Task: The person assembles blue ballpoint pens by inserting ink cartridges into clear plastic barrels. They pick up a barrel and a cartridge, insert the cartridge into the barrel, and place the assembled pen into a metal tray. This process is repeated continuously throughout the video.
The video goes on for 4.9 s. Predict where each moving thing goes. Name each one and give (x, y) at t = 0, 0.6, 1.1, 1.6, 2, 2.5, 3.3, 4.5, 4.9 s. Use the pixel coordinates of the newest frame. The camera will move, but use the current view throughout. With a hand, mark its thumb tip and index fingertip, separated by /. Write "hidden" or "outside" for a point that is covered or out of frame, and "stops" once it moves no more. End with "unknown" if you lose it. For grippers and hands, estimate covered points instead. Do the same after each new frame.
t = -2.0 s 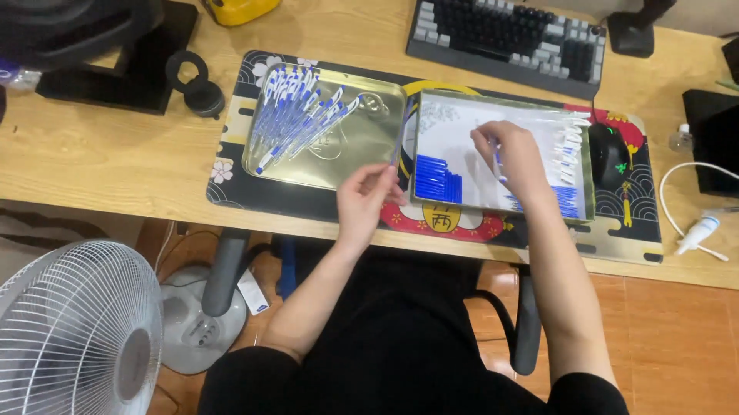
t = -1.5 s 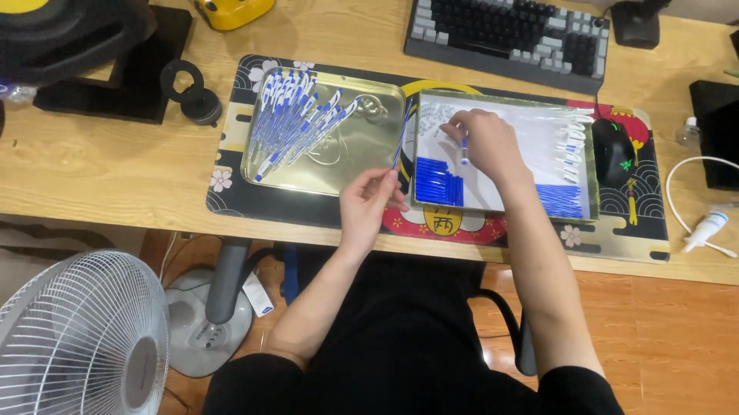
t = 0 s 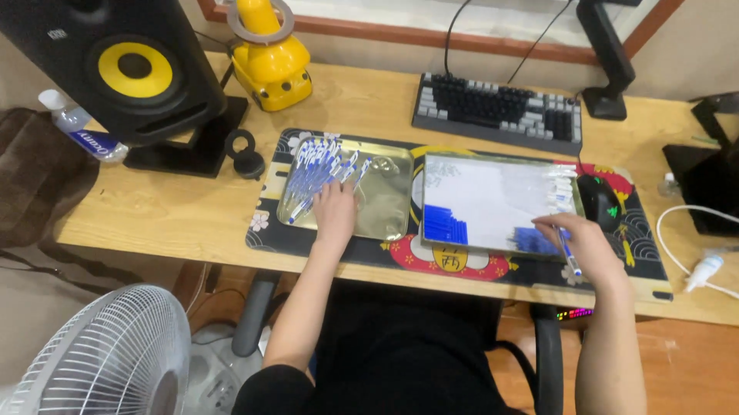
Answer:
blue and white ballpoint pen: (569, 254) (515, 234) (492, 236) (492, 240) (487, 236) (496, 236) (514, 279) (494, 257) (620, 232)
clear-barrel pen with white clip: (360, 175) (460, 189) (443, 192) (442, 177) (444, 178) (445, 181) (469, 226) (460, 206) (574, 167)
left hand: (352, 197)/(350, 184) (423, 209)/(437, 199) (437, 218)/(445, 213) (439, 187)/(438, 179) (440, 187)/(441, 179) (443, 190)/(444, 181) (463, 238)/(467, 230) (424, 224)/(428, 221) (452, 255)/(456, 251)
right hand: (540, 230)/(532, 225) (467, 201)/(462, 201) (456, 198)/(446, 198) (452, 209)/(455, 204) (448, 201)/(451, 196) (450, 206)/(452, 202) (483, 224)/(482, 228) (461, 211)/(459, 213) (575, 174)/(567, 175)

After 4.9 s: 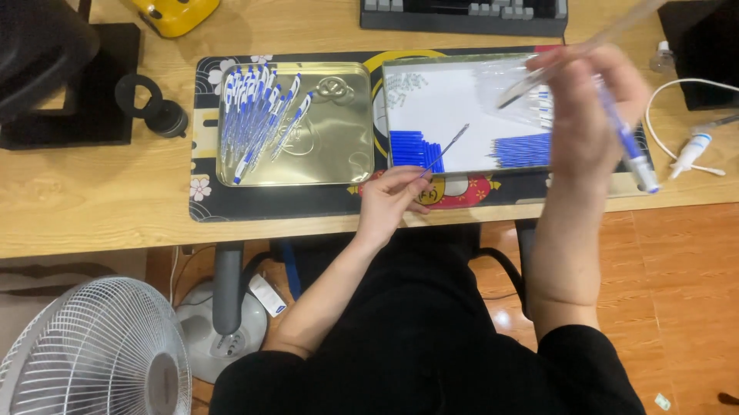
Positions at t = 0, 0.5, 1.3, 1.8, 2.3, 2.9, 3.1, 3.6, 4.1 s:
blue and white ballpoint pen: (624, 133) (528, 131) (463, 96) (468, 145) (546, 177) (550, 178) (494, 199) (465, 232) (490, 223)
blue ink cartridge: (448, 146) (414, 126) (369, 112) (413, 116) hidden hidden hidden hidden hidden
clear-barrel pen with white clip: (292, 124) (292, 124) (292, 124) (292, 124) (299, 114) (363, 116) (440, 166) (423, 179) (403, 168)
left hand: (426, 182)/(430, 176) (405, 166)/(411, 160) (360, 150)/(366, 147) (395, 157)/(403, 152) (302, 132)/(295, 125) (347, 144)/(351, 127) (409, 186)/(424, 166) (422, 191)/(429, 178) (387, 165)/(383, 145)
right hand: (570, 63)/(557, 65) (526, 105)/(529, 102) (431, 103)/(437, 115) (406, 115)/(399, 114) (530, 147)/(526, 143) (491, 151)/(483, 141) (439, 176)/(432, 160) (423, 190)/(424, 169) (439, 182)/(438, 170)

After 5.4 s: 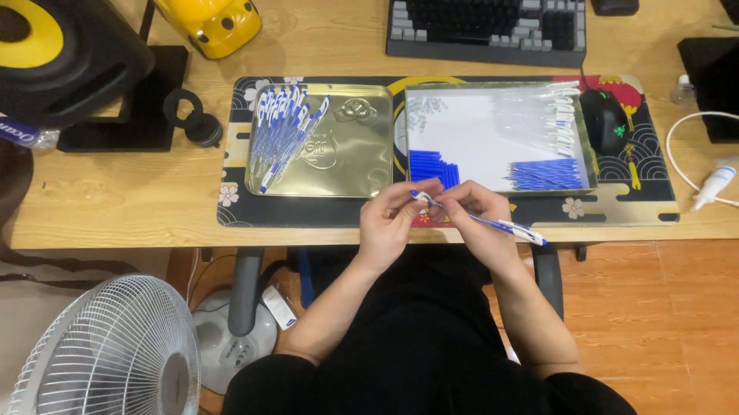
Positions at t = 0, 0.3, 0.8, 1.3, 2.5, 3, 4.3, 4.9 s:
blue and white ballpoint pen: (508, 228) (509, 216) (478, 249) (473, 253) (480, 253) (487, 261) (469, 196) (477, 196)
clear-barrel pen with white clip: (425, 199) (430, 208) (422, 194) (440, 204) (405, 199) (410, 206) hidden (405, 140)
left hand: (431, 200)/(427, 181) (439, 212)/(440, 199) (418, 196)/(412, 188) (436, 208)/(444, 202) (399, 201)/(393, 190) (424, 205)/(413, 198) (363, 165)/(363, 159) (368, 166)/(371, 157)
right hand: (435, 198)/(430, 201) (442, 197)/(438, 204) (419, 216)/(417, 210) (438, 206)/(438, 200) (425, 210)/(429, 203) (449, 206)/(432, 193) (449, 179)/(444, 175) (435, 174)/(428, 167)

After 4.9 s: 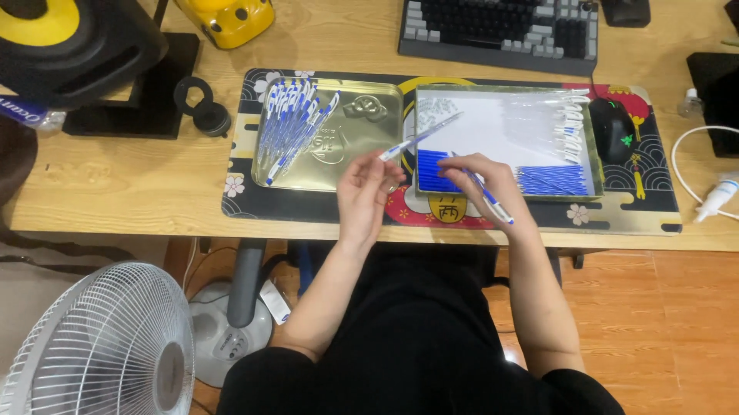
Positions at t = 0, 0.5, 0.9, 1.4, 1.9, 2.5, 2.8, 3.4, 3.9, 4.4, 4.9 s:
blue and white ballpoint pen: (487, 196) (527, 204) (572, 127) (566, 138) (523, 157) (460, 125) (464, 180) (577, 195) (576, 191) (574, 183) (552, 200)
clear-barrel pen with white clip: (420, 136) (482, 148) (533, 44) hidden hidden hidden hidden hidden hidden hidden hidden
blue ink cartridge: hidden hidden (446, 161) (417, 143) (444, 146) (411, 125) (440, 136) hidden hidden hidden hidden
clear-barrel pen with white clip: hidden hidden hidden hidden hidden hidden hidden (328, 112) (334, 117) (352, 124) (434, 153)
left hand: (380, 161)/(383, 152) (450, 202)/(454, 192) (437, 191)/(440, 179) (417, 173)/(418, 162) (424, 178)/(425, 166) (397, 163)/(399, 154) (425, 176)/(426, 164) (321, 139)/(316, 132) (319, 138)/(316, 132) (330, 138)/(326, 130) (405, 179)/(408, 168)
right hand: (446, 172)/(439, 166) (476, 153)/(472, 154) (528, 78)/(527, 74) (569, 114)/(564, 111) (484, 123)/(470, 120) (449, 117)/(453, 125) (426, 141)/(422, 137) (559, 178)/(554, 174) (564, 175)/(553, 175) (556, 177)/(549, 174) (511, 177)/(504, 158)

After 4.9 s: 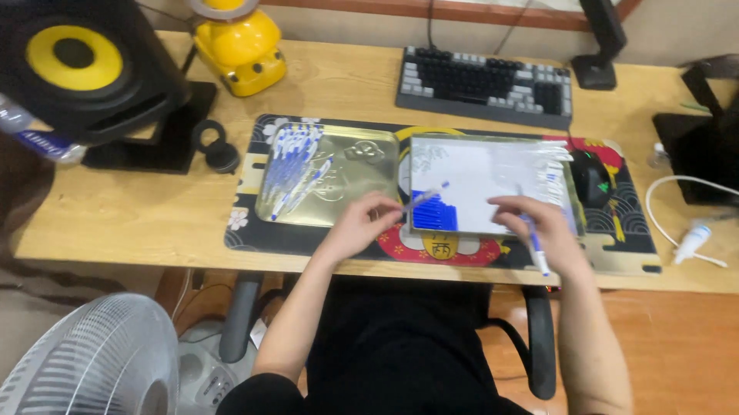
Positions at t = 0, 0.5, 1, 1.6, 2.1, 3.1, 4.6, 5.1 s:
blue and white ballpoint pen: (535, 242) (475, 271) (499, 274) (497, 279) (489, 271) (466, 280) (469, 212) (479, 222)
clear-barrel pen with white clip: (426, 196) (449, 239) (444, 237) (424, 239) (422, 220) (422, 229) (403, 213) (419, 197)
left hand: (399, 219)/(402, 209) (445, 253)/(452, 240) (434, 235)/(442, 235) (423, 228)/(422, 209) (417, 224)/(415, 202) (429, 232)/(424, 221) (380, 203)/(378, 197) (375, 196)/(372, 195)
right hand: (497, 219)/(490, 202) (446, 245)/(441, 228) (470, 240)/(452, 221) (459, 245)/(461, 232) (439, 230)/(438, 227) (447, 226)/(435, 220) (459, 208)/(458, 203) (441, 185)/(438, 177)

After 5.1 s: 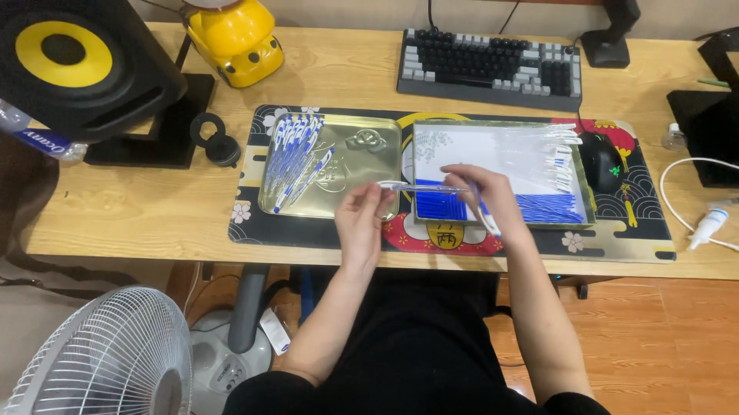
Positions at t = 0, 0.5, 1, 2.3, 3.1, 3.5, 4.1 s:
blue and white ballpoint pen: (484, 211) (454, 230) (492, 213) (551, 183) (450, 160) (459, 202) (561, 233)
clear-barrel pen with white clip: (421, 187) (435, 182) (470, 149) hidden hidden hidden hidden
blue ink cartridge: hidden hidden (434, 199) (433, 170) (427, 160) (428, 164) hidden
clear-barrel pen with white clip: (312, 175) (312, 175) (312, 175) (312, 175) (312, 175) (312, 175) (321, 162)
left hand: (377, 187)/(374, 186) (400, 196)/(404, 194) (424, 211)/(429, 206) (408, 202)/(412, 198) (395, 196)/(400, 195) (403, 199)/(408, 197) (320, 169)/(312, 163)
right hand: (444, 174)/(441, 166) (420, 193)/(418, 183) (455, 162)/(454, 155) (515, 145)/(509, 141) (451, 159)/(453, 162) (425, 170)/(418, 165) (550, 218)/(542, 214)

